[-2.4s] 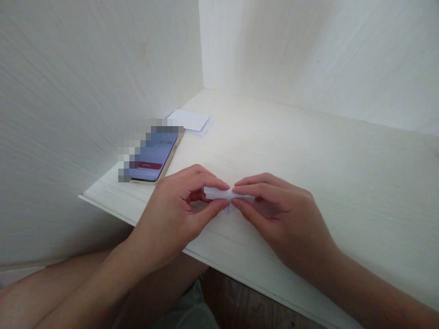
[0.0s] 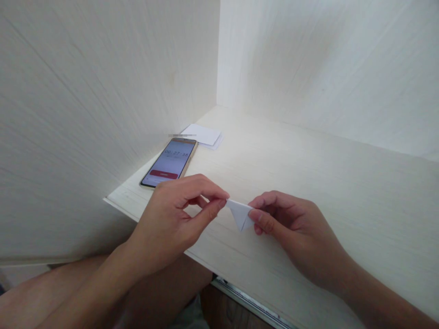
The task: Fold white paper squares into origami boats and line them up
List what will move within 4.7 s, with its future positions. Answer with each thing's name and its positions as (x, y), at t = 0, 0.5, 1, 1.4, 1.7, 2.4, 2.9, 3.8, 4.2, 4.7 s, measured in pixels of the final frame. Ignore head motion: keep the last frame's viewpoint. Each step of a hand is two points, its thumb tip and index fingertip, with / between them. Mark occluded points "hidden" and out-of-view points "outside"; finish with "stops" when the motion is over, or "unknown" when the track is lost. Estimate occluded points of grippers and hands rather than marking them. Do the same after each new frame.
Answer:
folded white paper: (241, 214) (239, 217) (243, 216) (242, 216) (240, 223) (232, 221) (236, 226) (253, 200) (253, 207) (247, 203)
left hand: (222, 197)/(228, 204) (220, 203)/(230, 208) (241, 207)/(240, 211) (242, 208)/(242, 218) (242, 211)/(240, 223) (231, 212)/(227, 222) (236, 211)/(227, 227) (265, 225)/(263, 209) (269, 229)/(257, 223) (249, 209)/(250, 221)
right hand: (249, 210)/(248, 217) (247, 211)/(248, 220) (250, 213)/(247, 220) (248, 212)/(244, 222) (245, 215)/(241, 231) (244, 216)/(242, 215) (245, 228)/(254, 245) (256, 214)/(256, 199) (259, 205)/(261, 205) (255, 204)/(256, 208)

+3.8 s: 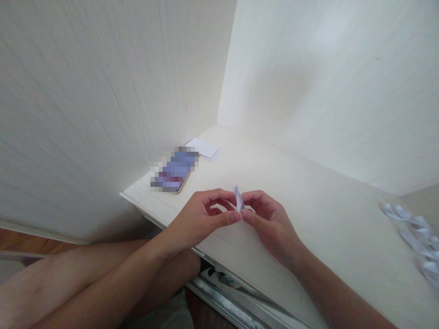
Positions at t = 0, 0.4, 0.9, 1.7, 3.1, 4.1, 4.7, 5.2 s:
folded white paper: (239, 200) (238, 205) (235, 204) (235, 202) (236, 205) (236, 207) stops
left hand: (244, 215)/(245, 207) (247, 217)/(240, 216) (235, 208)/(236, 217) (235, 205)/(232, 217) (240, 209)/(239, 210) (245, 212)/(240, 211) (239, 213)/(239, 215) (233, 213)/(239, 213)
right hand: (240, 209)/(241, 200) (243, 204)/(244, 205) (240, 204)/(241, 207) (239, 206)/(240, 206) (244, 206)/(244, 204) (246, 207)/(245, 205) (246, 208)/(246, 207) (240, 210)/(246, 215)

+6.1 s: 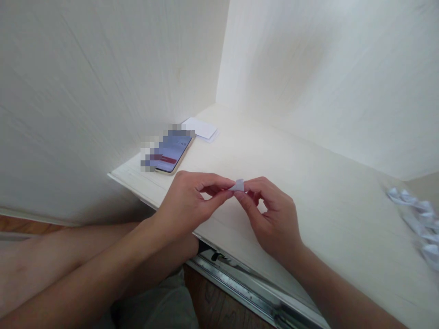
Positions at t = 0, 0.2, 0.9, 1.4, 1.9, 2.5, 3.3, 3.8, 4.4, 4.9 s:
folded white paper: (238, 186) (238, 188) (237, 197) (238, 204) (240, 209) (224, 219) (229, 206) (229, 212) (229, 208) (227, 206)
left hand: (233, 192)/(238, 191) (237, 196)/(238, 188) (241, 194)/(242, 189) (243, 197)/(244, 193) (243, 205)/(246, 199) (243, 198)/(234, 214) (223, 186)/(224, 182) (228, 188)/(230, 186) (224, 190)/(238, 183) (223, 189)/(235, 184)
right hand: (237, 193)/(234, 192) (238, 189)/(235, 192) (243, 186)/(241, 196) (241, 188)/(239, 202) (236, 202)/(239, 207) (226, 215)/(238, 204) (242, 220)/(239, 203) (234, 239)/(238, 209) (236, 227)/(243, 200) (235, 235)/(244, 206)

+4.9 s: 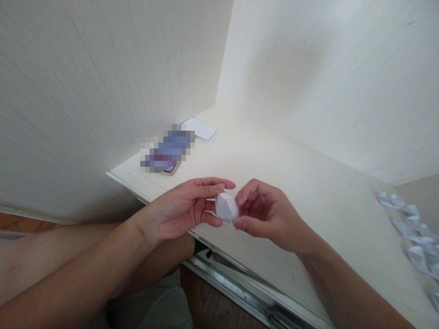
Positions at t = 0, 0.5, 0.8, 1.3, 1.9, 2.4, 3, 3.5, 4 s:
folded white paper: (226, 207) (227, 204) (230, 193) (231, 185) (234, 186) (234, 186) (231, 185) stops
left hand: (223, 189)/(235, 185) (225, 188)/(235, 186) (219, 178)/(228, 173) (221, 172)/(225, 169) (223, 176)/(226, 172) (222, 177)/(225, 172) (218, 177)/(224, 171) stops
right hand: (234, 234)/(243, 207) (232, 219)/(251, 213) (243, 203)/(251, 195) (248, 196)/(242, 195) (255, 194)/(246, 193) (256, 195)/(251, 197) (246, 194)/(248, 193) (253, 190)/(253, 195) (249, 193)/(250, 196)

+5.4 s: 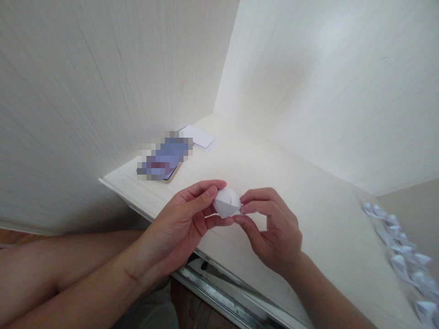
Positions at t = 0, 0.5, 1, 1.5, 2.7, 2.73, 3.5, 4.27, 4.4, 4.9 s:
folded white paper: (227, 202) (227, 203) (229, 202) (226, 203) (223, 203) (225, 203) (236, 226) (235, 203) (231, 197) (238, 200)
left hand: (221, 186)/(226, 184) (219, 185)/(222, 184) (220, 186)/(223, 182) (221, 185)/(223, 182) (217, 185)/(223, 184) (218, 186)/(224, 184) (227, 215)/(232, 207) (232, 196)/(221, 192) (229, 192)/(217, 188) (233, 197)/(228, 192)
right hand: (237, 213)/(241, 213) (238, 210)/(241, 212) (241, 211)/(245, 212) (247, 212)/(240, 215) (234, 215)/(233, 220) (235, 214)/(235, 218) (252, 224)/(246, 217) (252, 195)/(239, 201) (254, 197)/(240, 203) (230, 207)/(227, 220)

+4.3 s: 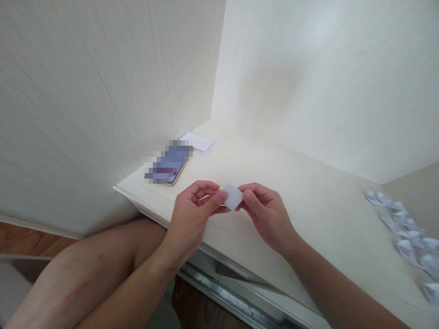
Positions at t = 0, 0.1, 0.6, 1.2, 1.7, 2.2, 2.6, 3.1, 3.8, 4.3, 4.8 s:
folded white paper: (232, 196) (229, 192) (235, 194) (227, 201) (224, 205) (226, 219) (224, 213) (225, 202) (222, 212) stops
left hand: (229, 190)/(220, 189) (226, 188)/(216, 185) (230, 192)/(227, 188) (226, 196)/(226, 192) (224, 201)/(227, 192) (221, 213)/(230, 199) (226, 205)/(228, 192) (226, 205)/(221, 189) (217, 205)/(218, 205) (214, 209)/(218, 209) (216, 212)/(218, 209)
right hand: (246, 188)/(237, 195) (247, 189)/(237, 196) (228, 200)/(227, 213) (229, 198)/(230, 218) (226, 201)/(232, 220) (224, 207)/(229, 225) (227, 201)/(227, 217) (227, 198)/(231, 210) (225, 208)/(222, 205) (225, 211)/(223, 212) (225, 209)/(221, 212)

